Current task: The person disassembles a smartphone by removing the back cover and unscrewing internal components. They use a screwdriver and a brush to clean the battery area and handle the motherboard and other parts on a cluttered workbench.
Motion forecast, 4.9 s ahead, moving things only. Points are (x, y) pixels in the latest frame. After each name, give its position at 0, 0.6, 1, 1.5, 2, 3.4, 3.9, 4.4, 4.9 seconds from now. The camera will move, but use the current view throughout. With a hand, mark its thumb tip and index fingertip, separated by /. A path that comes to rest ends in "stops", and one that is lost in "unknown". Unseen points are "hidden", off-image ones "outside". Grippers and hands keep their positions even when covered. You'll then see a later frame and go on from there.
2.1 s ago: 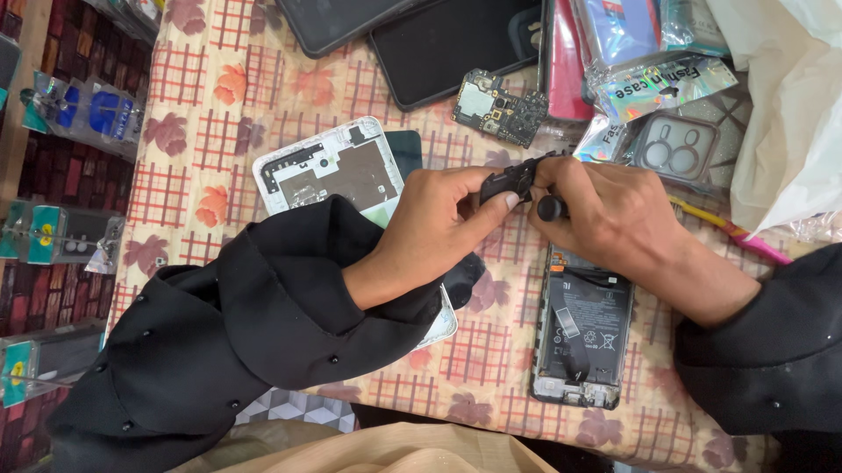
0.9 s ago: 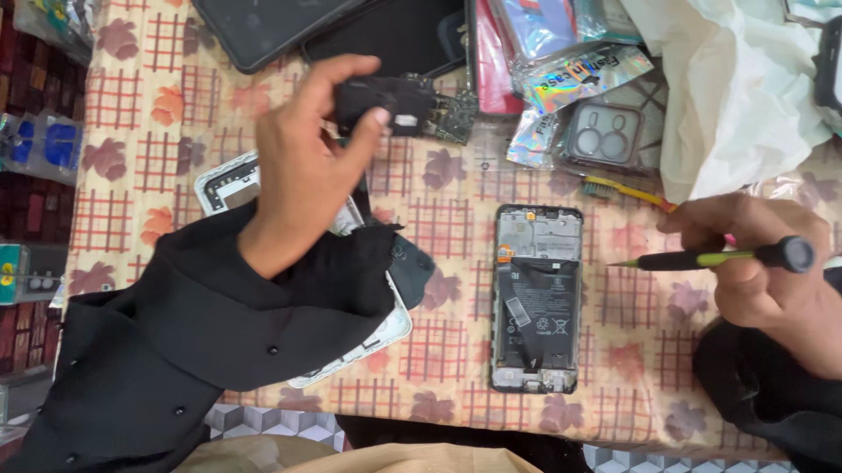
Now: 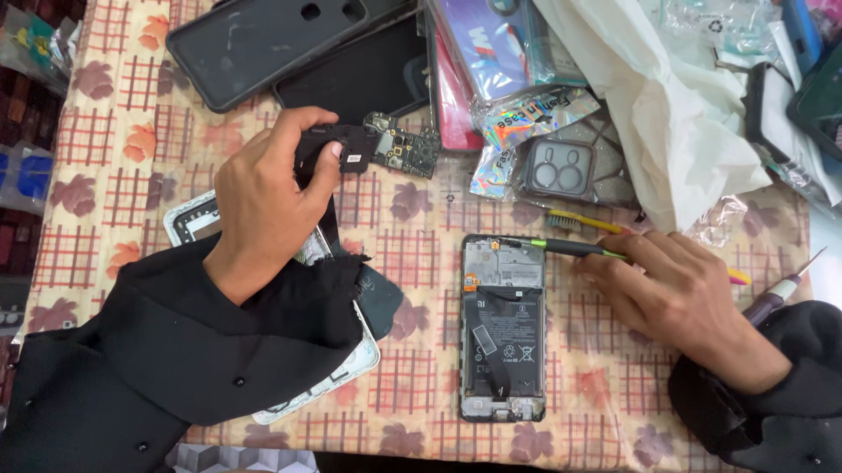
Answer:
yellow and pink toothbrush: (625, 233) (625, 233) (637, 246) (568, 265) (576, 259) (616, 260) (607, 273) (632, 260) (581, 252)
right hand: (597, 274)/(596, 264) (605, 259)/(611, 244) (652, 265)/(652, 230) (622, 290)/(590, 264) (616, 300)/(595, 281) (661, 262)/(644, 250) (650, 269)/(637, 270) (666, 274)/(644, 262) (620, 282)/(602, 267)

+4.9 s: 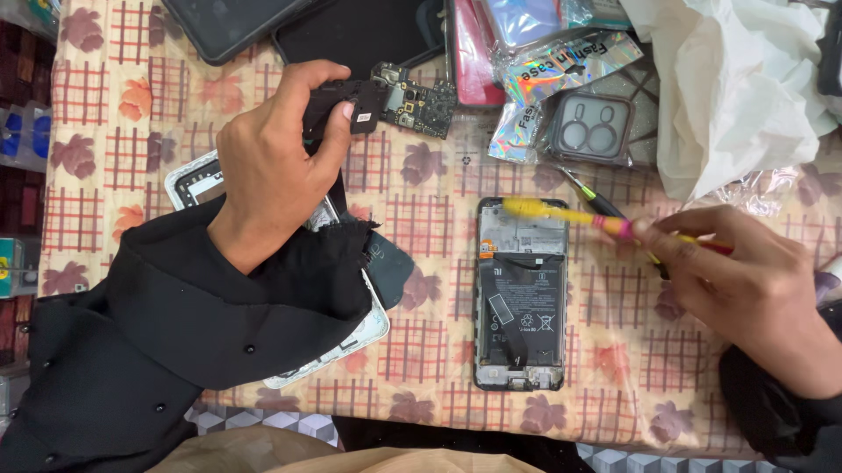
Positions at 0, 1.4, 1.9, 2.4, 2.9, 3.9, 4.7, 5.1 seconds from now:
black plastic motherboard cover: (347, 106) (365, 134) (523, 220) (524, 222) (527, 209) hidden (315, 126) (315, 126)
yellow and pink toothbrush: (618, 227) (703, 196) (676, 195) (687, 198) (692, 202) (707, 214) (711, 221) (711, 221)
phone motherboard: (416, 102) (416, 102) (416, 102) (416, 102) (416, 102) (434, 116) (535, 228) (534, 236)
left hand: (344, 102)/(338, 73) (368, 173)/(347, 85) (522, 245)/(516, 191) (516, 243)/(508, 200) (522, 203)/(517, 184) (435, 165)/(423, 90) (518, 241)/(521, 216) (506, 243)/(514, 226)
right hand: (658, 260)/(640, 243) (732, 221)/(720, 179) (712, 207)/(698, 160) (716, 223)/(711, 171) (724, 217)/(720, 184) (745, 210)/(742, 192) (762, 204)/(768, 196) (590, 298)/(573, 285)

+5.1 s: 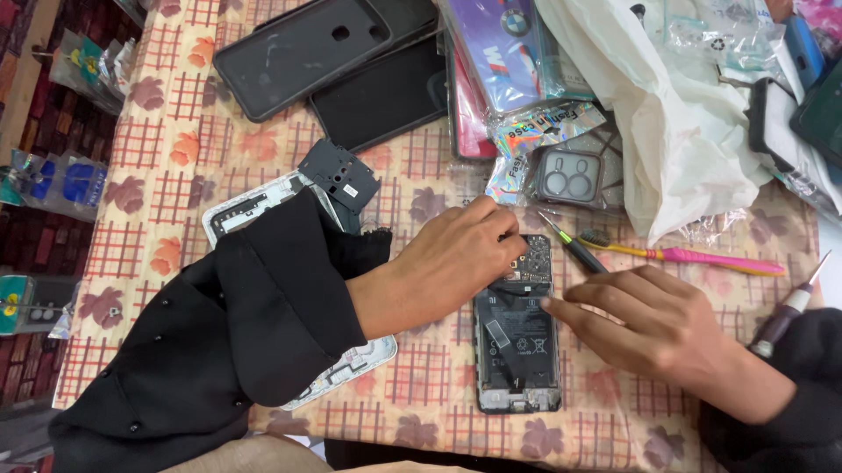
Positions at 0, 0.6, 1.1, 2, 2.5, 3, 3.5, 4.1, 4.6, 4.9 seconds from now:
phone motherboard: (525, 261) (523, 258) (525, 254) (518, 245) (512, 245) (509, 244) (514, 252) stops
left hand: (501, 269)/(508, 253) (510, 291)/(506, 259) (511, 292)/(503, 254) (500, 286)/(509, 273) (466, 310)/(477, 287) (448, 292)/(467, 274) (485, 266)/(474, 259) (487, 271)/(470, 256) stops
right hand: (576, 316)/(560, 303) (559, 297)/(537, 283) (566, 305)/(534, 274) (571, 299)/(546, 274) (567, 307)/(539, 269) (560, 298)/(533, 262) (565, 285)/(544, 263) (535, 334)/(497, 317) (537, 336)/(502, 314) (539, 335)/(503, 311)

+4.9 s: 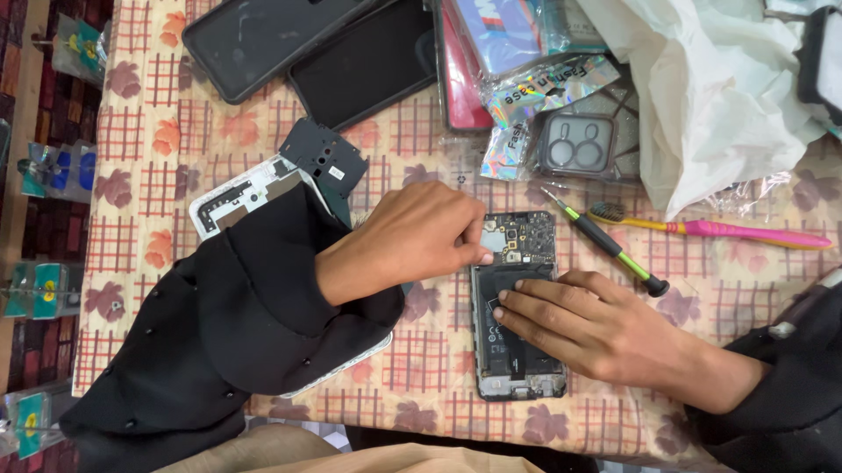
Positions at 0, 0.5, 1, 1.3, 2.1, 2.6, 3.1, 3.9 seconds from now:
black plastic motherboard cover: (324, 158) (324, 158) (324, 158) (324, 158) (324, 158) (324, 158) (347, 182) (340, 175)
left hand: (487, 259)/(462, 243) (485, 256)/(465, 248) (483, 258)/(461, 244) (477, 263)/(468, 254) (491, 256)/(473, 244) (494, 255)/(466, 242) (320, 162)/(335, 141) (314, 157)/(317, 154)
right hand: (545, 330)/(503, 306) (541, 333)/(497, 305) (544, 338)/(496, 312) (542, 338)/(495, 312) (548, 332)/(496, 306) (545, 331)/(496, 306) (546, 339)/(495, 317) (549, 338)/(504, 324)

